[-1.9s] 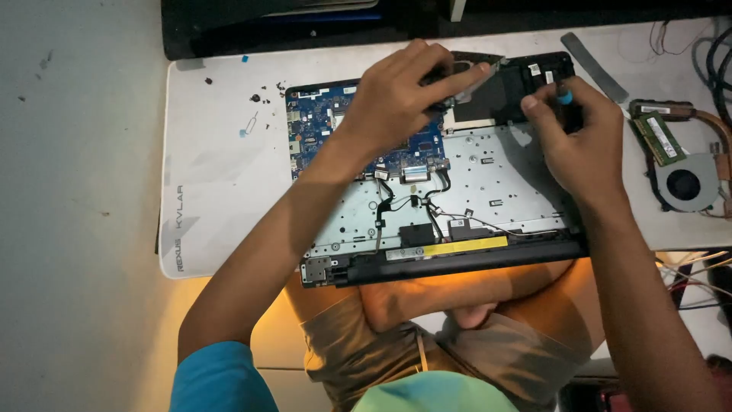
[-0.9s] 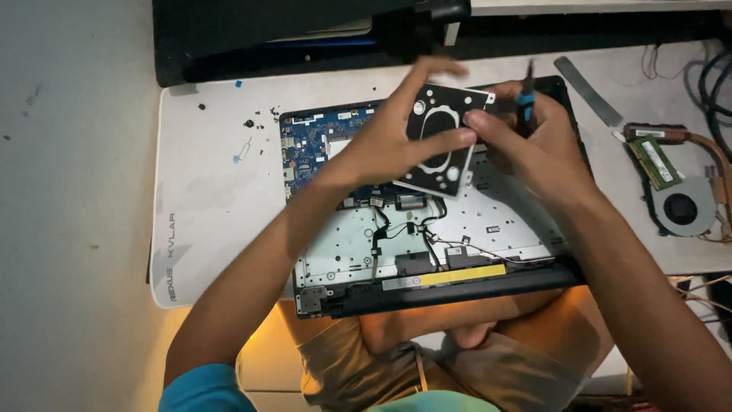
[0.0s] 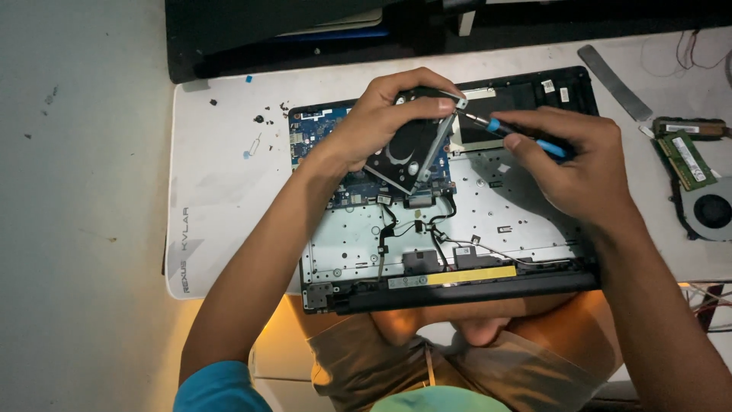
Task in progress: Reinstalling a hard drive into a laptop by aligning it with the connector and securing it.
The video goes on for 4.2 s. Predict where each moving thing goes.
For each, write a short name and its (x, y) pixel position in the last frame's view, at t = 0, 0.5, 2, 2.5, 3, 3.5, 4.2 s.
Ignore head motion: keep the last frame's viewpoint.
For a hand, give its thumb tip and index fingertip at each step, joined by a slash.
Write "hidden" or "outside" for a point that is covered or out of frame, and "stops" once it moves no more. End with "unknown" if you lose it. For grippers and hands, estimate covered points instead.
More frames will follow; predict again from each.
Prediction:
blue and black screwdriver: (512, 132) (512, 135) (507, 145) (506, 143) (511, 134) (501, 139) (501, 142)
left hand: (447, 108)/(457, 96) (447, 113)/(455, 102) (455, 129)/(458, 113) (454, 129)/(456, 116) (450, 122)/(451, 111) (453, 124)/(455, 112) (455, 127)/(457, 116)
right hand: (509, 145)/(500, 117) (508, 146)/(500, 119) (491, 155)/(485, 137) (492, 152)/(494, 122) (502, 143)/(504, 127) (504, 138)/(499, 153) (491, 154)/(486, 129)

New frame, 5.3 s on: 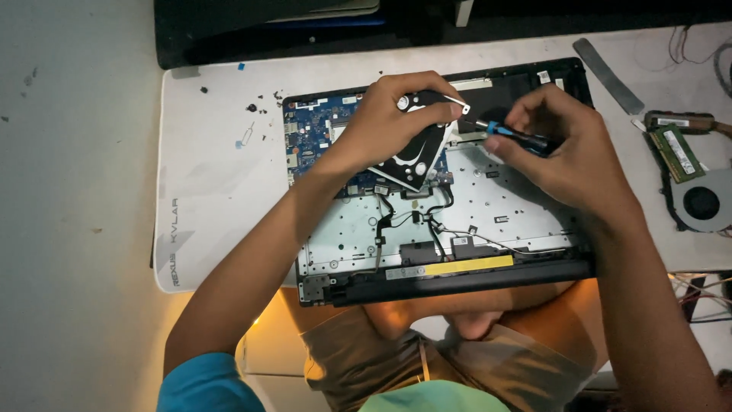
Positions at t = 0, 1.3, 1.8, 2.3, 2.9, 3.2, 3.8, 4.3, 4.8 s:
black and silver hard drive caddy: (417, 140) (419, 140) (421, 138) (418, 137) (414, 117) (417, 99) (467, 105) (432, 136) (422, 127)
blue and black screwdriver: (509, 134) (504, 132) (511, 135) (537, 108) (523, 139) (525, 142) (552, 117) (516, 115) (518, 131)
left hand: (457, 115)/(459, 106) (458, 116)/(461, 109) (461, 115)/(465, 105) (460, 112)/(463, 103) (430, 89)/(445, 65) (420, 79)/(427, 42) (446, 93)/(427, 46) (458, 110)/(465, 75) (454, 90)/(460, 84)
right hand: (490, 153)/(512, 126) (498, 134)/(489, 134) (489, 146)/(491, 123) (514, 116)/(518, 101) (505, 160)/(506, 135) (519, 159)/(503, 133) (516, 121)/(518, 128) (531, 127)/(512, 107) (517, 143)/(509, 110)

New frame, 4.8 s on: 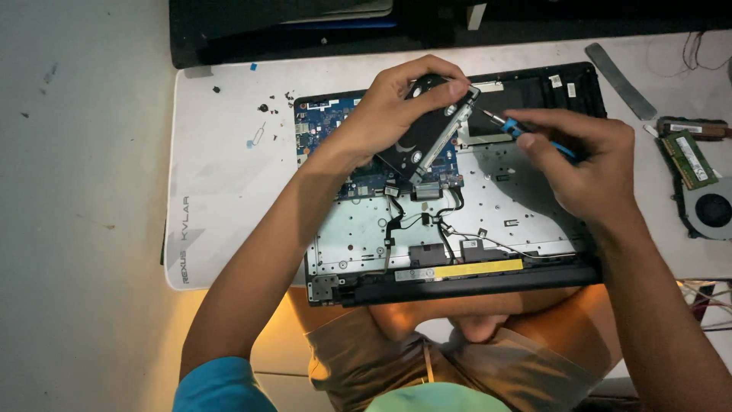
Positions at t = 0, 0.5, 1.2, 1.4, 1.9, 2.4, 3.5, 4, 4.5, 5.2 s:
black and silver hard drive caddy: (428, 128) (427, 131) (430, 135) (430, 135) (432, 136) (428, 134) (431, 137) (435, 141) (443, 137) (426, 122)
blue and black screwdriver: (524, 134) (522, 139) (522, 144) (511, 138) (522, 141) (518, 139) (517, 145) (513, 144) (526, 129) (543, 111)
left hand: (460, 92)/(466, 86) (462, 98)/(467, 91) (470, 116)/(465, 95) (470, 121)/(466, 97) (472, 118)/(466, 96) (467, 114)/(463, 95) (468, 119)/(465, 97) (472, 125)/(468, 103) (479, 120)/(475, 100) (469, 95)/(462, 73)
right hand: (523, 146)/(515, 112) (518, 146)/(511, 118) (534, 130)/(495, 133) (513, 139)/(490, 138) (507, 141)/(502, 118) (501, 157)/(513, 131) (492, 156)/(500, 128) (514, 131)/(500, 144) (523, 140)/(513, 117) (523, 116)/(539, 96)

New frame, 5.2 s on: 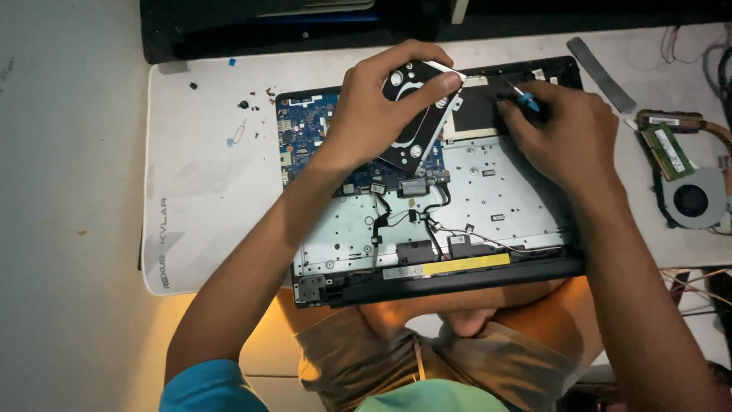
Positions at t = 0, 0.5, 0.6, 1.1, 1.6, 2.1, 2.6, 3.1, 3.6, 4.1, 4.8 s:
black and silver hard drive caddy: (414, 116) (407, 99) (406, 90) (407, 102) stops
blue and black screwdriver: (530, 103) (518, 133) (521, 134) (485, 159) (487, 166) (475, 164) stops
left hand: (456, 87)/(448, 66) (431, 72)/(427, 41) (429, 70)/(422, 31) (440, 79)/(432, 49) (444, 89)/(431, 57) (446, 97)/(417, 59) stops
right hand: (510, 108)/(525, 88) (501, 151)/(505, 127) (502, 149)/(505, 129) (476, 170)/(465, 140) (475, 180)/(464, 152) (467, 169)/(447, 166) (484, 155)/(476, 159) (466, 181)/(473, 155) (471, 166)/(469, 159) (469, 156)/(472, 152) (463, 176)/(474, 150)

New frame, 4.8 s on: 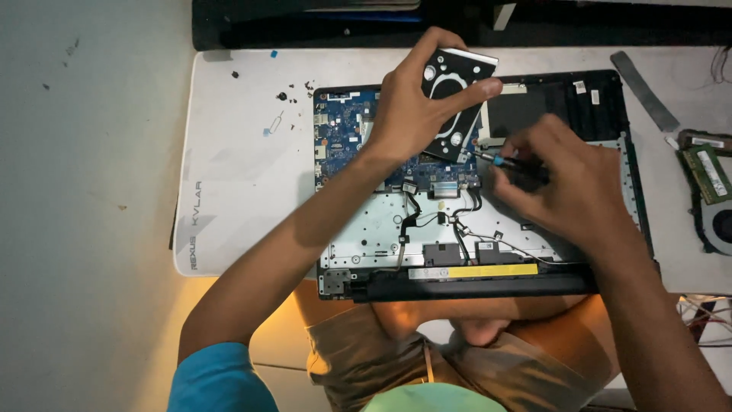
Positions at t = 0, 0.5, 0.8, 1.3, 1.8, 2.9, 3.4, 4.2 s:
black and silver hard drive caddy: (452, 103) (455, 103) (456, 104) (471, 108) (457, 95) (464, 95) (478, 59) (513, 79)
blue and black screwdriver: (510, 165) (511, 166) (520, 176) (528, 166) (556, 147) (568, 143) (562, 96) (592, 91)
left hand: (496, 95)/(467, 52) (499, 93)/(473, 55) (500, 95)/(473, 51) (515, 104)/(487, 54) (503, 84)/(468, 32) (471, 86)/(475, 34) (461, 48)/(457, 7) (471, 74)/(500, 40)
right hand: (500, 179)/(514, 153) (498, 172)/(510, 150) (496, 159)/(494, 150) (495, 160)/(495, 156) (533, 148)/(536, 137) (528, 139)/(537, 123) (512, 99)/(517, 92) (544, 65)/(568, 22)

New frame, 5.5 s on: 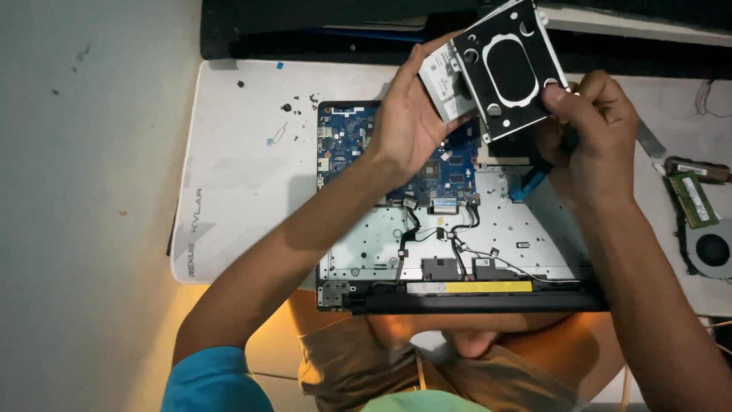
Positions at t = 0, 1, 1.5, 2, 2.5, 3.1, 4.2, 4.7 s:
black and silver hard drive caddy: (509, 71) (508, 68) (512, 58) (496, 67) (504, 112) (503, 107) (502, 106) (513, 106)
blue and black screwdriver: (535, 175) (528, 202) (513, 206) (554, 209) (595, 208) (575, 197) hidden hidden
left hand: (417, 52)/(463, 32) (423, 56)/(467, 36) (421, 61)/(481, 35) (447, 70)/(471, 42) (471, 82)/(490, 63) (474, 85)/(496, 55) (474, 91)/(469, 54) (482, 89)/(492, 55)
right hand: (560, 93)/(585, 115) (527, 112)/(520, 115) (518, 109)/(508, 119) (510, 132)/(510, 139) (563, 101)/(548, 105) (555, 108)/(552, 90) unknown

